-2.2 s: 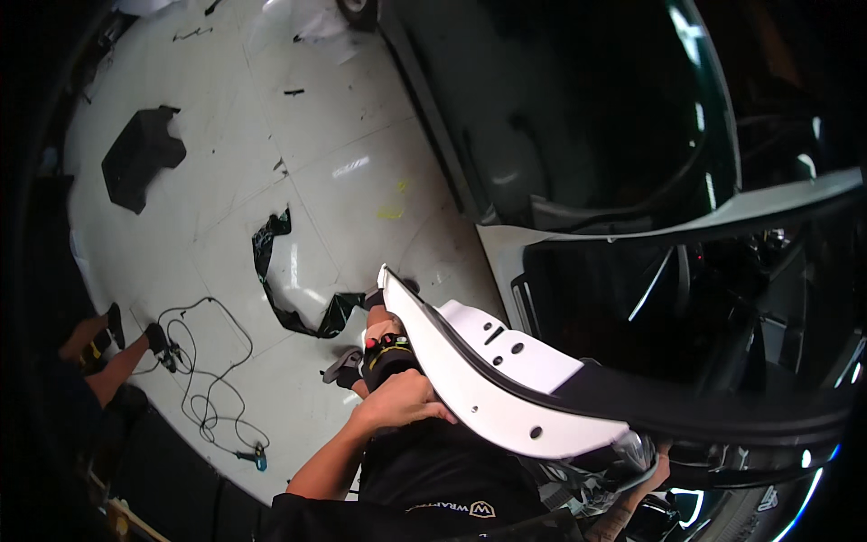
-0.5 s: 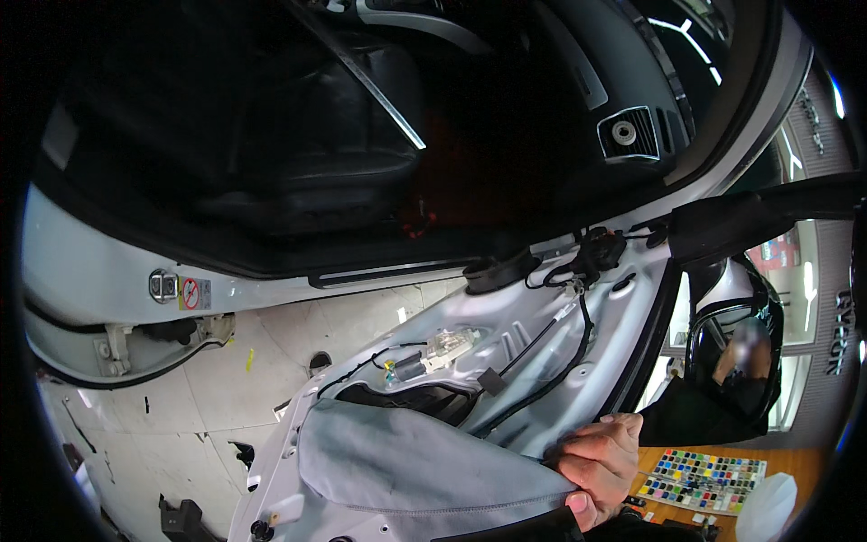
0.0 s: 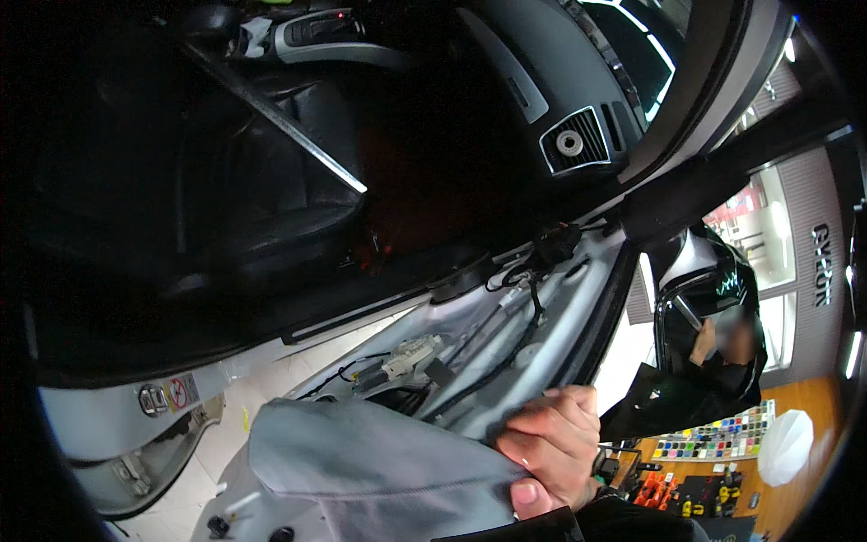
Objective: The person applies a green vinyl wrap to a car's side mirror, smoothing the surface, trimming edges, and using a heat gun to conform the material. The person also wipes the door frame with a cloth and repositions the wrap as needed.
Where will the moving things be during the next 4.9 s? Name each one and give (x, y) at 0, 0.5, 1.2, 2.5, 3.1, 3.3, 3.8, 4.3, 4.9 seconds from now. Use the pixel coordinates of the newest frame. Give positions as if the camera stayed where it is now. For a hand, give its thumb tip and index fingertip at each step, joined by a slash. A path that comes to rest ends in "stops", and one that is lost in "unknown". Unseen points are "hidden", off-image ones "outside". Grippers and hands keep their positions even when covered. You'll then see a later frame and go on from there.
car front door: (474, 386) (384, 380) (318, 335) (300, 269) (321, 318) stops
gray-blue cloth: (386, 467) (317, 410) (347, 394) (376, 284) outside (383, 473) (485, 524) stops
green vinyl wrap sheet: (684, 373) (684, 373) (684, 373) (684, 373) (684, 373) (684, 373) (693, 344) (720, 373) (707, 383)
right hand: (497, 486)/(493, 443) (381, 338)/(418, 323) (410, 255)/(426, 265) (452, 189)/(456, 199) (317, 407)/(333, 397) (384, 487)/(373, 471) (587, 349)/(570, 329) (667, 337)/(652, 328) (652, 358)/(644, 352)

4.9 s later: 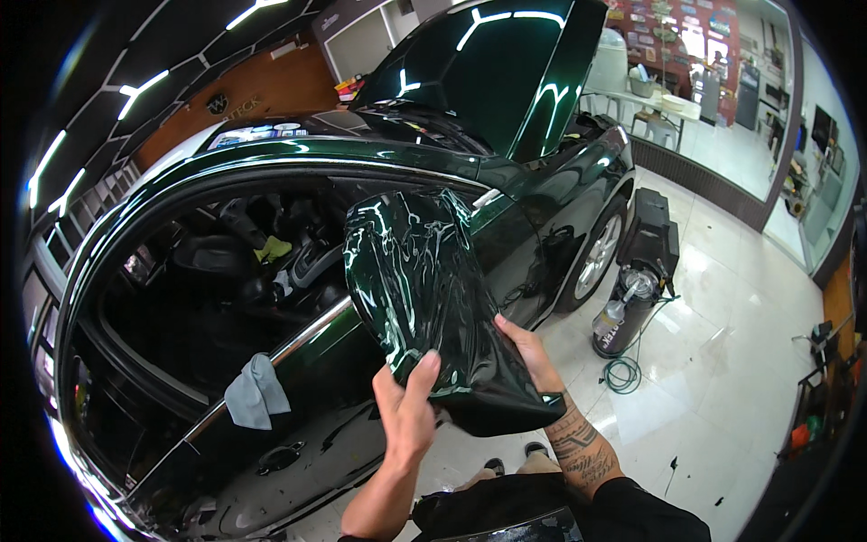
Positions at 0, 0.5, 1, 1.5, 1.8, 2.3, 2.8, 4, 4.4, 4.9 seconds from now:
green vinyl wrap sheet: (440, 312) (512, 202) (523, 274) (440, 278) (448, 272) (454, 311) (429, 267) (443, 240) (442, 231) (445, 226)
clear spray bottle: (611, 318) (611, 318) (611, 318) (611, 318) (611, 318) (611, 318) (611, 318) (621, 281) (538, 299) (541, 249)
left hand: (432, 356)/(437, 340) (396, 128)/(409, 130) (404, 194)/(410, 202) (405, 306)/(408, 328) (417, 253)/(440, 263) (356, 356)/(373, 332) (351, 276)/(362, 281) (364, 233)/(375, 250) (380, 228)/(384, 239) (379, 235)/(384, 240)
right hand: (501, 318)/(474, 321) (552, 223)/(540, 227) (531, 266)/(523, 273) (477, 384)/(506, 323) (482, 343)/(485, 272) (539, 375)/(538, 356) (624, 344)/(623, 344) (621, 285)/(615, 277) (494, 315)/(477, 293) (483, 297)/(462, 272)

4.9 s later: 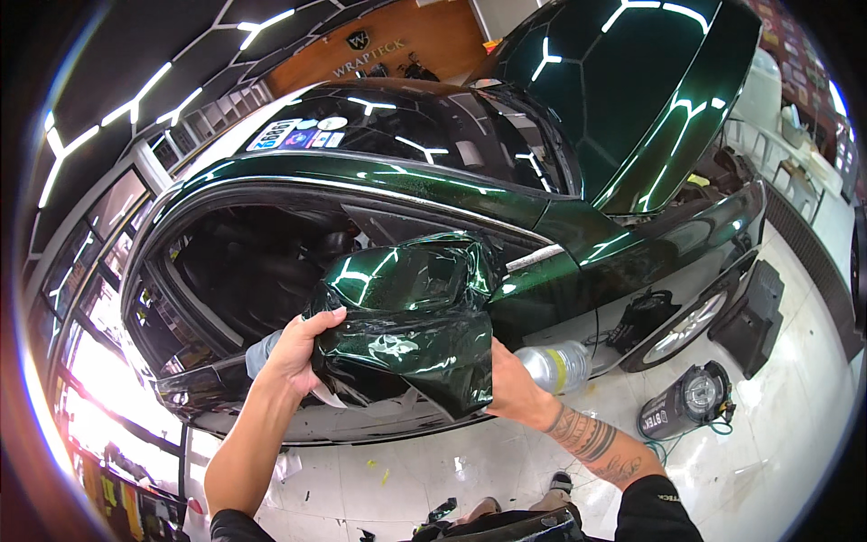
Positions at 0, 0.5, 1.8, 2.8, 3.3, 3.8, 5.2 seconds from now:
green vinyl wrap sheet: (413, 318) (411, 328) (402, 330) (356, 359) (377, 350) (421, 431) (341, 406)
clear spray bottle: (549, 369) (518, 368) (510, 367) (684, 406) (647, 419) stops
left hand: (338, 308)/(349, 310) (331, 307)/(336, 309) (317, 316)/(332, 311) (267, 407)/(261, 392) (306, 426)/(304, 413) (326, 344)/(338, 336) (321, 392)/(333, 392)
right hand: (458, 388)/(443, 357) (416, 408)/(402, 398) (415, 403)/(397, 377) (684, 392)/(700, 393) (603, 426)/(614, 415) (444, 387)/(429, 391) (329, 474)/(330, 463)

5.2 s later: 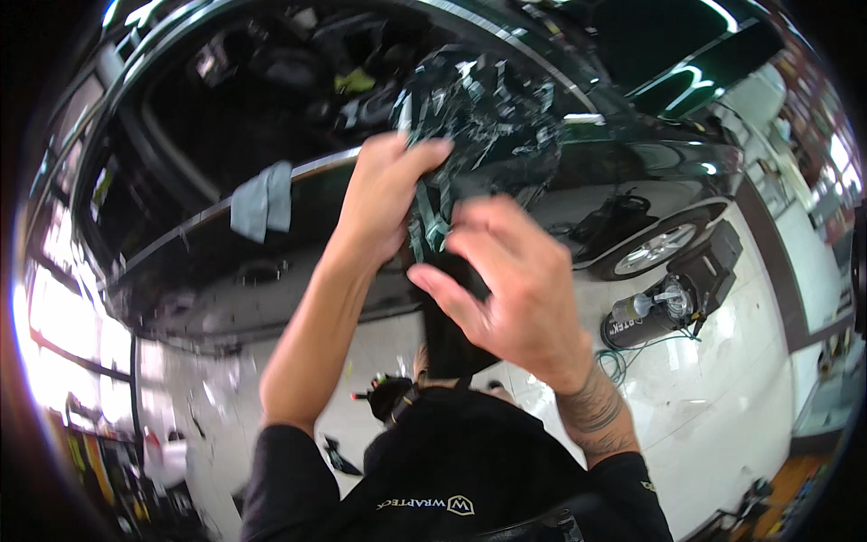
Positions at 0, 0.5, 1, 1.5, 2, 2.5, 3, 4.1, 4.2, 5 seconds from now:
green vinyl wrap sheet: (467, 169) (456, 143) (604, 220) (485, 197) (527, 227) (492, 183) (489, 142) (500, 166) (502, 169) (476, 187)
left hand: (446, 147)/(456, 153) (406, 176)/(422, 186) (574, 95)/(548, 78) (471, 177)/(480, 165) (536, 101)/(556, 104) (444, 202)/(464, 177) (447, 259)/(455, 224) (450, 188)/(449, 168) (448, 187)/(446, 167) (436, 184)/(425, 161)
right hand: (454, 260)/(468, 235) (480, 310)/(470, 302) (580, 216)/(564, 206) (539, 245)/(527, 238) (563, 305)/(603, 261) (530, 279)/(522, 269) (458, 319)/(488, 290) (456, 309)/(511, 336) (458, 306)/(510, 335) (454, 292)/(491, 325)

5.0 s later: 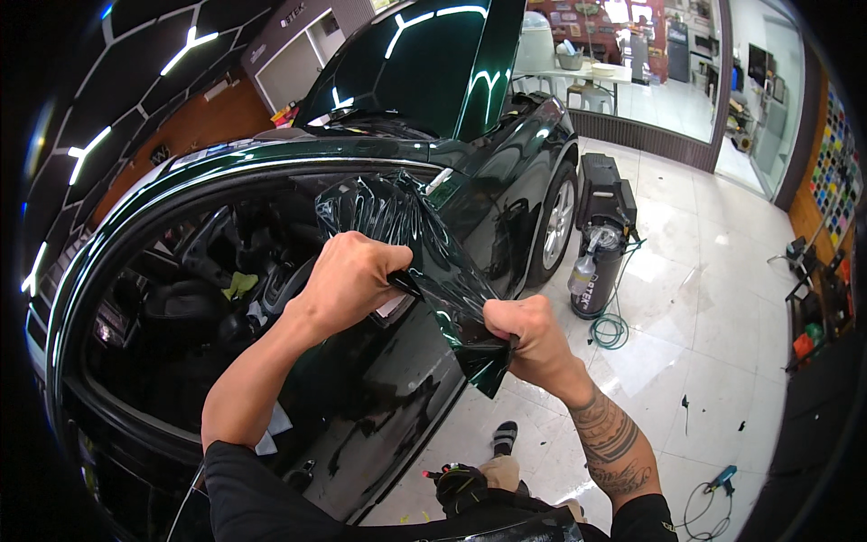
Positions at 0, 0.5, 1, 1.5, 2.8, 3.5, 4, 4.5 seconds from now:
green vinyl wrap sheet: (427, 264) (411, 285) (421, 292) (427, 282) (372, 274) (359, 268) stops
left hand: (397, 288)/(380, 275) (391, 335)/(386, 331) (381, 313)/(380, 315) (377, 302)/(382, 296) (366, 372)/(365, 368) (319, 364)/(325, 353) (317, 384)/(294, 384) (345, 362)/(315, 383)
right hand: (469, 341)/(511, 333) (473, 376)/(496, 369) (482, 371)/(494, 367) (494, 359)/(508, 353) (414, 407)/(414, 396) (379, 372)/(376, 362) (434, 239)/(418, 256) (437, 243)/(415, 260)

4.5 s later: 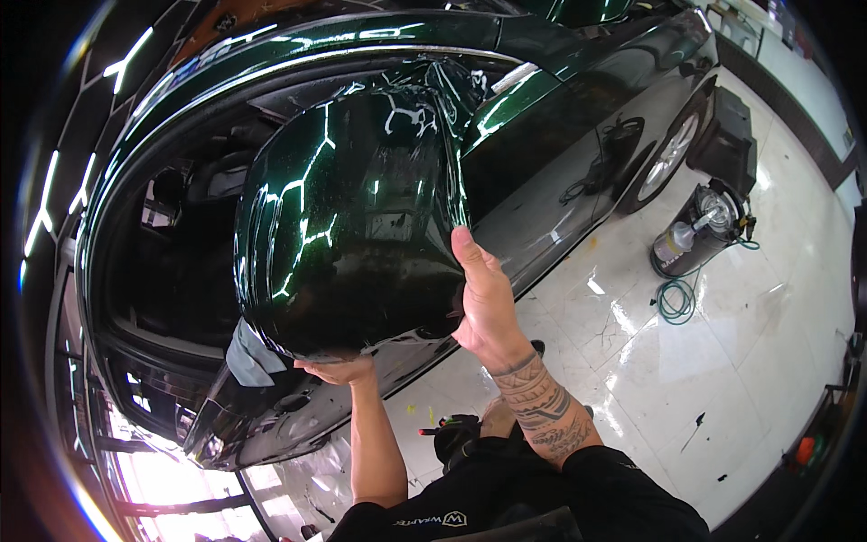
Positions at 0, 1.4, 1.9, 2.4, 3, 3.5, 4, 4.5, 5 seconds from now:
green vinyl wrap sheet: (355, 224) (362, 213) (347, 218) (333, 174) (344, 233) (385, 209) (406, 218) (411, 218) (391, 231)
small black squeegee: hidden hidden hidden hidden hidden (489, 471) (396, 95) (366, 119) (347, 219)
left hand: (338, 321)/(290, 364) (314, 323)/(282, 331) (313, 319)/(269, 346) (298, 344)/(247, 352) (313, 357)/(275, 350) (325, 339)/(342, 305) (361, 343)/(355, 312) (359, 347)/(352, 313) (344, 356)/(353, 324)
right hand: (463, 222)/(428, 235) (441, 113)/(443, 145) (439, 158)/(431, 190) (435, 315)/(452, 256) (518, 320)/(523, 294) (492, 492)/(511, 463) (414, 112)/(378, 97) (404, 195)/(374, 152) (385, 213)/(325, 186)

